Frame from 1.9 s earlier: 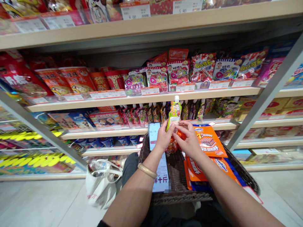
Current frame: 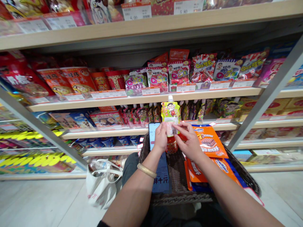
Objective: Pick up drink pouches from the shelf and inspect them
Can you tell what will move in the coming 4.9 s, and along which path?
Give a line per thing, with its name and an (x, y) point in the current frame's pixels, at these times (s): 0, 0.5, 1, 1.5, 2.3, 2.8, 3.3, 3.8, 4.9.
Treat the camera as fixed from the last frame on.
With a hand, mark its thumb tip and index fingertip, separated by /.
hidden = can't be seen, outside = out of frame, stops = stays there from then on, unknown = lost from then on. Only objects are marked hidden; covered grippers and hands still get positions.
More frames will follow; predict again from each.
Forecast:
yellow-green drink pouch: (171, 116) (172, 116) (183, 117) (179, 126) (176, 127) (177, 127) (174, 119) (221, 101) (216, 110)
left hand: (165, 121)/(171, 123) (167, 122)/(172, 123) (177, 129)/(176, 118) (182, 133)/(175, 125) (182, 132)/(173, 125) (182, 132)/(174, 125) (177, 121)/(172, 117) (217, 104)/(221, 97) (211, 113)/(210, 112)
right hand: (177, 135)/(171, 125) (177, 133)/(174, 123) (178, 130)/(176, 124) (181, 131)/(181, 122) (183, 133)/(184, 126) (182, 132)/(183, 123) (187, 122)/(182, 114) (239, 100)/(230, 91) (225, 111)/(223, 113)

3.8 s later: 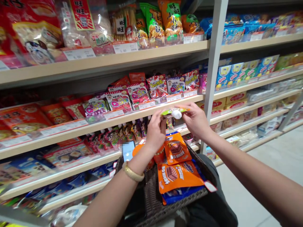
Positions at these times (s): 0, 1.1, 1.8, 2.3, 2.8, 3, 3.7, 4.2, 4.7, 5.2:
yellow-green drink pouch: (174, 113) (183, 117) stops
purple drink pouch: hidden hidden hidden hidden hidden (179, 118) (179, 121) (178, 106) (132, 118) (146, 133)
left hand: (166, 120)/(169, 113) (179, 120)/(179, 120) (184, 121)/(184, 120) (180, 122)/(179, 122) (179, 121)/(177, 118) (179, 121)/(179, 119) (179, 129)/(182, 119) (171, 121)/(176, 109) (131, 127)/(124, 111) (149, 144)/(149, 138)
right hand: (182, 113)/(174, 107) (189, 117)/(188, 118) (188, 118)/(190, 120) (176, 121)/(175, 120) (176, 122)/(176, 121) (179, 120)/(176, 119) (182, 122)/(181, 119) (181, 112)/(180, 110) (132, 130)/(137, 109) (149, 140)/(153, 126)

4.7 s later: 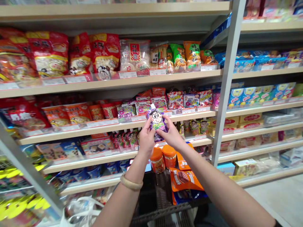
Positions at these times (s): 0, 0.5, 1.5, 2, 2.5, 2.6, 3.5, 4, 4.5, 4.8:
purple drink pouch: (157, 121) (163, 137) (164, 138) (165, 135) (159, 138) (154, 138) (150, 141) stops
left hand: (156, 128)/(151, 116) (164, 146)/(165, 142) (167, 154)/(160, 141) (163, 149)/(161, 139) (157, 143)/(160, 141) (155, 143)/(159, 143) (147, 141)/(155, 143) stops
right hand: (156, 130)/(160, 115) (165, 143)/(168, 132) (164, 144)/(172, 132) (165, 143)/(171, 140) (160, 148)/(161, 142) (158, 151)/(157, 145) (157, 154)/(153, 154) (157, 154)/(154, 153) (159, 152)/(155, 151) (159, 151)/(158, 147)

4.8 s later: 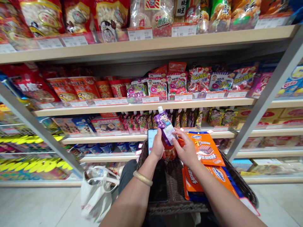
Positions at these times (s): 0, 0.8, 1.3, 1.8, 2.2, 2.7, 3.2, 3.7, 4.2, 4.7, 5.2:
purple drink pouch: (165, 126) (170, 129) (171, 133) (171, 134) (170, 134) (173, 133) (192, 111) (220, 112) (216, 117) stops
left hand: (160, 127)/(170, 127) (175, 136)/(169, 129) (175, 137)/(170, 130) (177, 138)/(169, 131) (177, 137)/(169, 131) (175, 134)/(170, 130) (189, 115)/(190, 109) (209, 113)/(213, 111) (209, 119)/(212, 119) (210, 124)/(210, 119) (199, 122)/(201, 119)
right hand: (174, 139)/(172, 134) (178, 138)/(173, 129) (178, 139)/(176, 129) (178, 142)/(176, 133) (178, 142)/(175, 132) (177, 136)/(176, 128) (199, 114)/(194, 104) (226, 114)/(221, 110) (220, 119)/(219, 120) (221, 120)/(224, 120) (200, 119)/(199, 114)

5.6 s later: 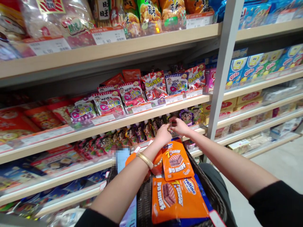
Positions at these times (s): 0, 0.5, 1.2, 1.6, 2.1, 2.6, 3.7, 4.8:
yellow-green drink pouch: (170, 127) (173, 125) (160, 130) (142, 140) (134, 145) (133, 146) (139, 145) (135, 147)
left hand: (168, 133)/(171, 125) (166, 135)/(172, 124) (148, 142)/(152, 125) (136, 151)/(134, 141) (132, 153)/(134, 150) (132, 156)/(133, 153) unknown
right hand: (171, 128)/(169, 123) (172, 129)/(171, 121) (156, 137)/(158, 127) (135, 154)/(140, 144) (137, 161)/(137, 152) (139, 161)/(136, 151) (142, 161)/(141, 154) (140, 169)/(136, 162)

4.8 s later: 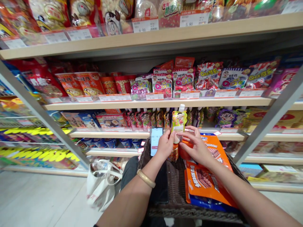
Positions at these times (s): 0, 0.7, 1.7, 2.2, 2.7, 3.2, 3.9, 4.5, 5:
yellow-green drink pouch: (178, 124) (174, 124) (175, 125) (178, 124) (183, 125) (181, 126) (180, 134) (180, 133) (190, 119)
left hand: (175, 131)/(178, 130) (169, 129)/(174, 134) (169, 129)/(174, 135) (174, 131)/(179, 129) (182, 140)/(178, 126) (181, 138)/(175, 128) (183, 138)/(175, 132) (181, 138)/(174, 131) (190, 125)/(189, 119)
right hand: (181, 143)/(177, 136) (181, 146)/(175, 141) (182, 146)/(176, 141) (183, 143)/(180, 130) (183, 139)/(185, 129) (186, 138)/(182, 135) (191, 141)/(196, 131) (190, 142)/(193, 131) (203, 122)/(195, 117)

